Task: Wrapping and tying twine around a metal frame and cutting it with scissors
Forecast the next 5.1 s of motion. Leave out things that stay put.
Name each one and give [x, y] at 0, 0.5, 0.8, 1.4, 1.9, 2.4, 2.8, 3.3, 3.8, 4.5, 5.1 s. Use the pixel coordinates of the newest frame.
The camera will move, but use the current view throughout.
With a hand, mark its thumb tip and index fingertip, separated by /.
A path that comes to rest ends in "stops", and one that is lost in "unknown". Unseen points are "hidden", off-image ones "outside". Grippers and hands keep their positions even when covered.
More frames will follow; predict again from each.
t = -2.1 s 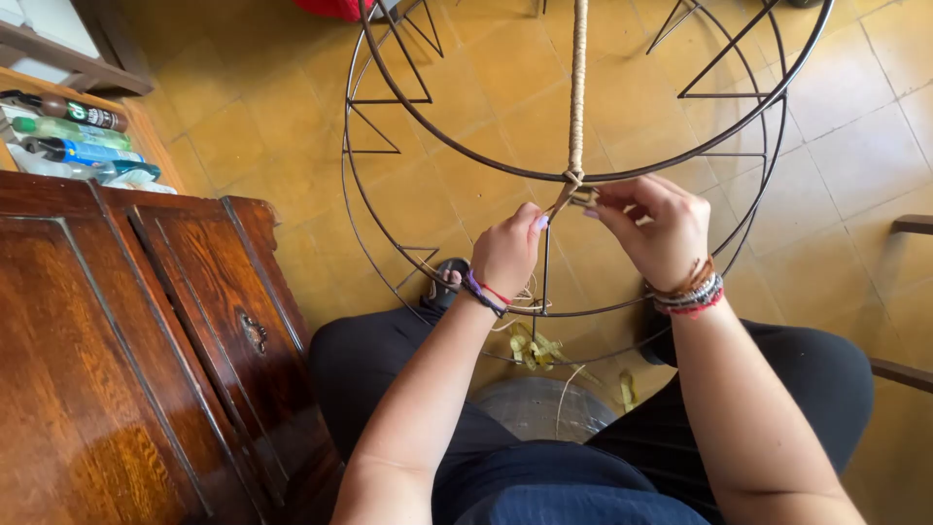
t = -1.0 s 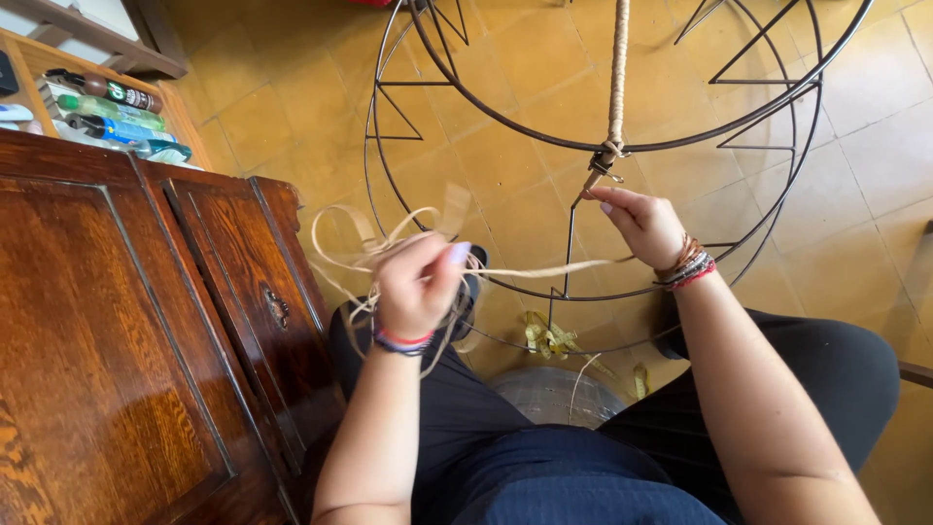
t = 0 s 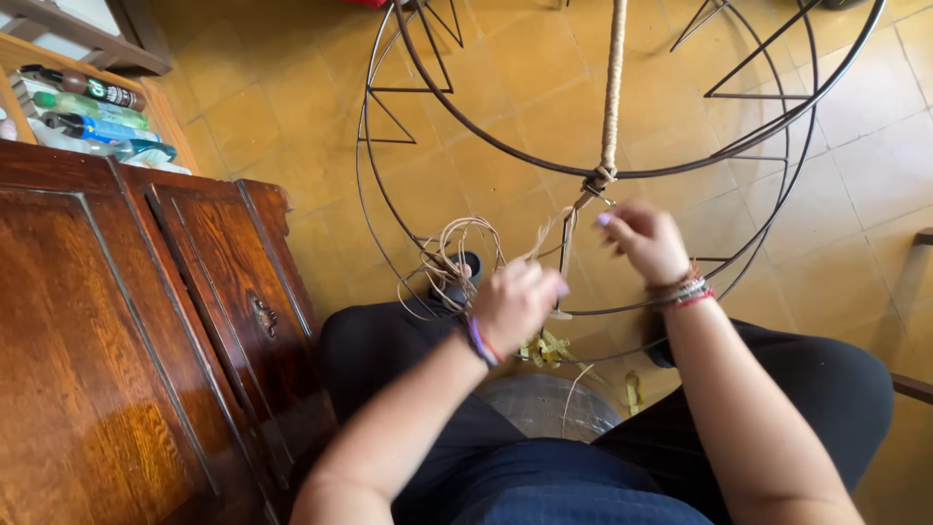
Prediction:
tan twine strand: [466, 262] [470, 283] [499, 283] [554, 262] [556, 260] [566, 257] [574, 262] [586, 267] [555, 278] [524, 206] [584, 251]
left hand: [567, 289]/[553, 292] [538, 305]/[507, 319] [450, 167]/[433, 97] [453, 237]/[425, 212] [566, 195]/[583, 196] [499, 205]/[476, 185] [587, 230]/[589, 188] [563, 214]/[562, 213] [528, 328]/[520, 333] [563, 234]/[579, 185] [571, 211]/[563, 204]
right hand: [600, 221]/[601, 220] [581, 218]/[571, 219] [585, 212]/[572, 223] [577, 214]/[574, 212] [582, 220]/[581, 218] [581, 217]/[579, 214] [619, 212]/[624, 219] [575, 176]/[581, 151] [576, 213]/[576, 208] [610, 208]/[609, 206] [582, 175]/[591, 157]

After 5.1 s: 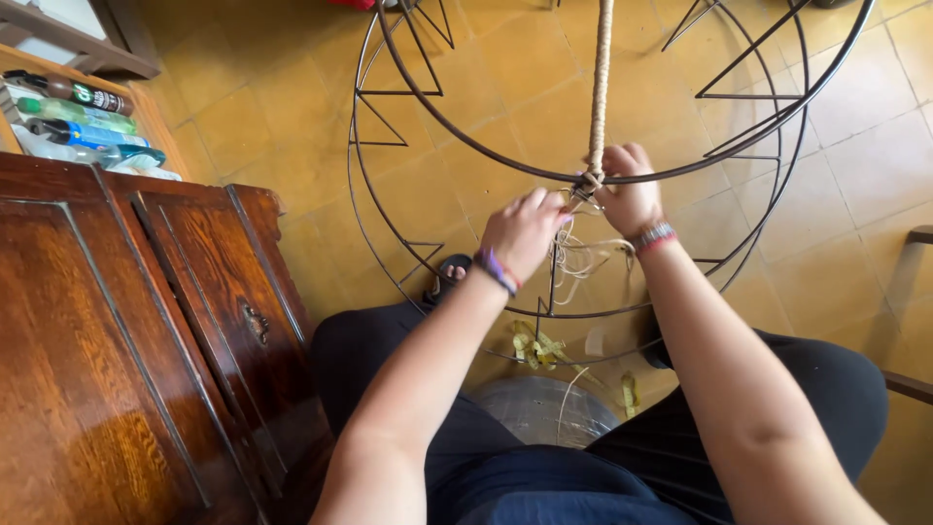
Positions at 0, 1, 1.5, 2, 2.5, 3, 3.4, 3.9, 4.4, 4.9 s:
tan twine strand: [580, 255] [545, 238] [569, 254] [552, 273] [580, 283] [533, 276] [538, 278] [538, 282] [549, 290] [550, 278]
left hand: [568, 216]/[559, 208] [485, 273]/[491, 237] [571, 232]/[574, 231] [565, 212]/[580, 187] [567, 248]/[555, 252] [626, 366]/[611, 369] [431, 253]/[430, 266] [522, 218]/[539, 182] [564, 231]/[569, 214] [562, 209]/[561, 203]
right hand: [579, 178]/[587, 160] [579, 220]/[578, 218] [595, 221]/[595, 221] [612, 196]/[619, 197] [589, 205]/[602, 199] [584, 270]/[583, 252] [592, 239]/[598, 245] [600, 233]/[610, 246] [603, 229]/[610, 240] [570, 182]/[578, 163]

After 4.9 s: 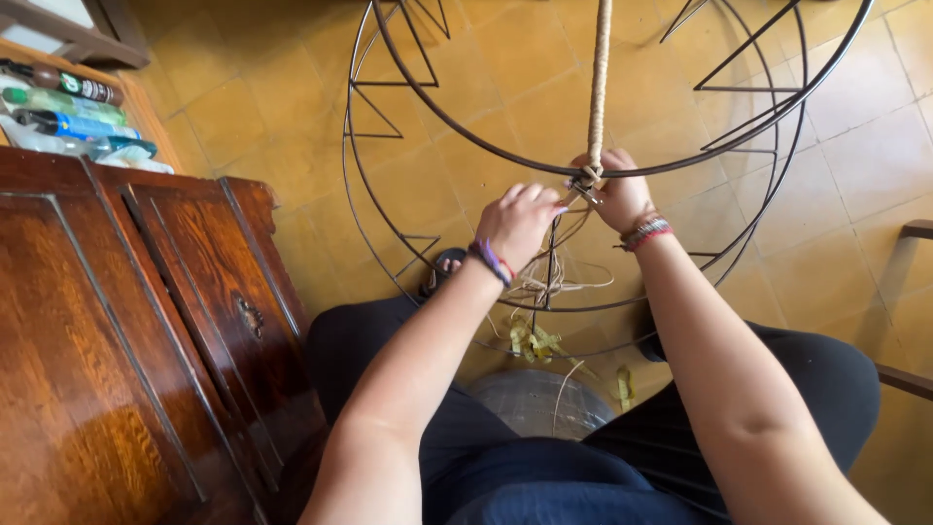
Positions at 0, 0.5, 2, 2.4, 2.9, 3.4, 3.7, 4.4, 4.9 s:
tan twine strand: [547, 277] [536, 287] [536, 291] [526, 293] [558, 279] [545, 284] [560, 271] [520, 296] [546, 288]
left hand: [558, 208]/[557, 202] [566, 345]/[550, 345] [565, 218]/[566, 201] [600, 356]/[579, 359] [563, 252]/[552, 215] [577, 212]/[580, 201] [565, 257]/[552, 259] [585, 384]/[586, 373] [591, 222]/[593, 212]
right hand: [566, 180]/[574, 161] [563, 241]/[553, 235] [565, 189]/[571, 184] [562, 229]/[560, 223] [572, 229]/[565, 224] [575, 183]/[594, 185] [597, 208]/[600, 199] [567, 227]/[565, 219] [610, 223]/[611, 223]

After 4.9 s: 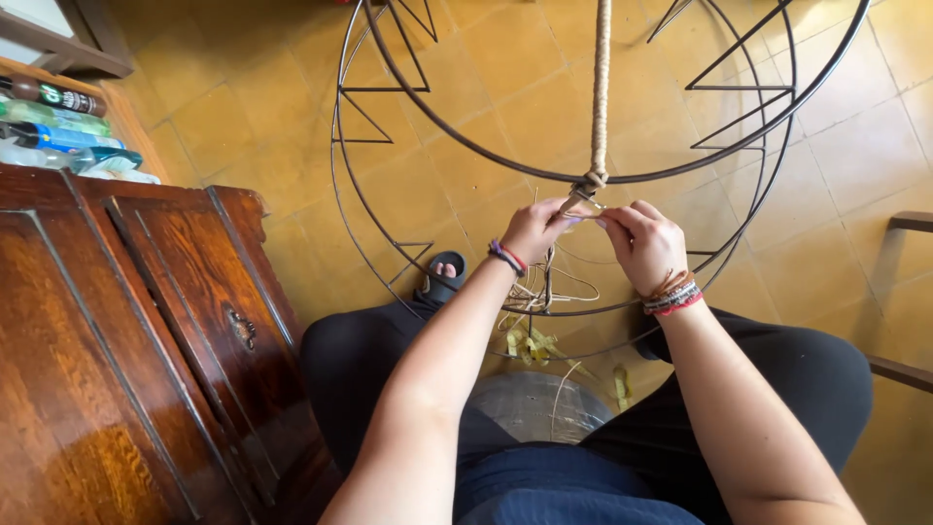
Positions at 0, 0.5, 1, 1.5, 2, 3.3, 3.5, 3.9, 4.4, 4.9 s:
tan twine strand: [539, 284] [534, 282] [525, 283] [545, 289] [536, 276] [512, 278] [516, 275] [535, 295] [528, 283] [529, 285]
left hand: [583, 218]/[584, 208] [555, 211]/[567, 187] [587, 334]/[576, 333] [559, 223]/[567, 200] [571, 213]/[569, 203] [586, 309]/[578, 299] [596, 299]/[600, 276] [561, 219]/[567, 214] [547, 209]/[550, 194] [552, 215]/[538, 219]
right hand: [602, 218]/[603, 219] [566, 174]/[565, 172] [553, 226]/[547, 224] [564, 220]/[564, 218] [553, 242]/[554, 244] [564, 239]/[558, 227] [566, 228]/[566, 232] [566, 251]/[572, 256] [564, 173]/[572, 177] [573, 207]/[587, 180]

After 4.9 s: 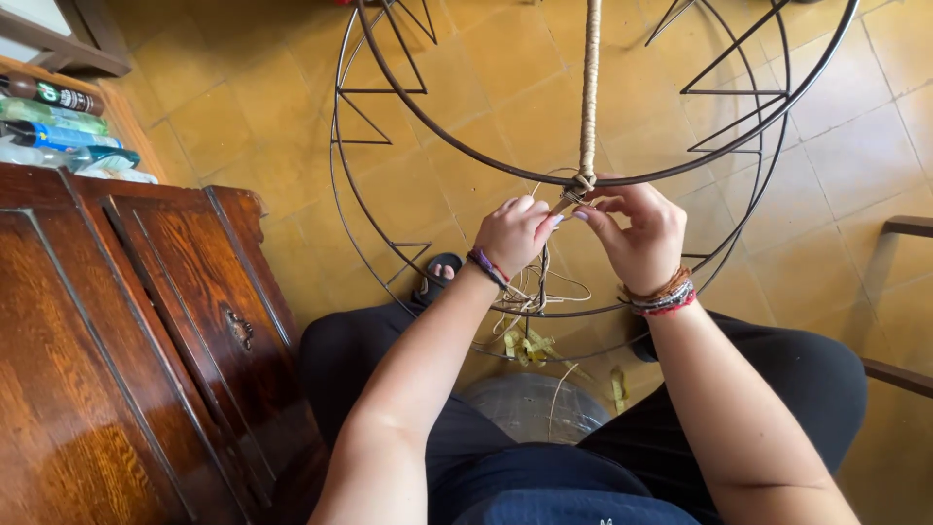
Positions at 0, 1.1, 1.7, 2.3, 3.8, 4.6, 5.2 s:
tan twine strand: [532, 289] [543, 285] [530, 295] [523, 291] [515, 163] [579, 313] [574, 216]
small black binder clip: [574, 194] [553, 210] stops
left hand: [556, 218]/[541, 222] [553, 301]/[537, 278] [517, 289]/[514, 289] [578, 341]/[608, 330] [529, 168]/[522, 174] [636, 361]/[650, 340] [545, 194]/[506, 172]
right hand: [579, 211]/[593, 185] [599, 222]/[613, 189] [633, 266]/[638, 234] [566, 342]/[576, 303] [526, 164]/[514, 151] [628, 326]/[623, 275] [584, 183]/[602, 205]

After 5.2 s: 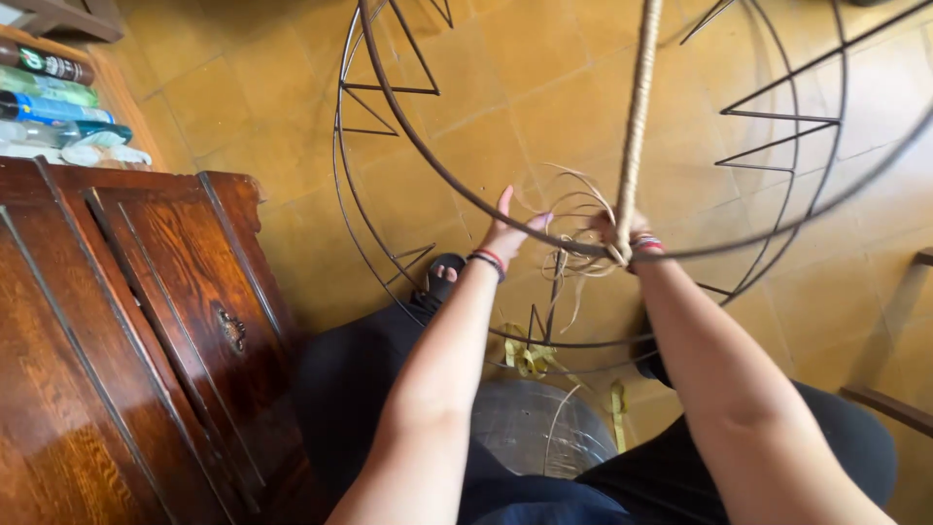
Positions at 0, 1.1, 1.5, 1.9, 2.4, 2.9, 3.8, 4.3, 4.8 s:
tan twine strand: [580, 233] [639, 376] [640, 245] [536, 263] [521, 392] [643, 249] [522, 341] [639, 215] [459, 281]
left hand: [551, 213]/[511, 184] [655, 434]/[712, 457] [536, 227]/[513, 198] [540, 237]/[531, 219] [531, 359]/[530, 350] [492, 243]/[505, 244] [529, 363]/[534, 358] [529, 173]/[504, 142] [428, 252]/[431, 223]
right hand: [594, 202]/[610, 223] [682, 406]/[713, 413] [658, 225]/[663, 231] [539, 243]/[542, 238] [561, 420]/[552, 321] [664, 225]/[689, 243] [604, 427]/[594, 311] [629, 187]/[651, 199] [628, 213]/[628, 200]

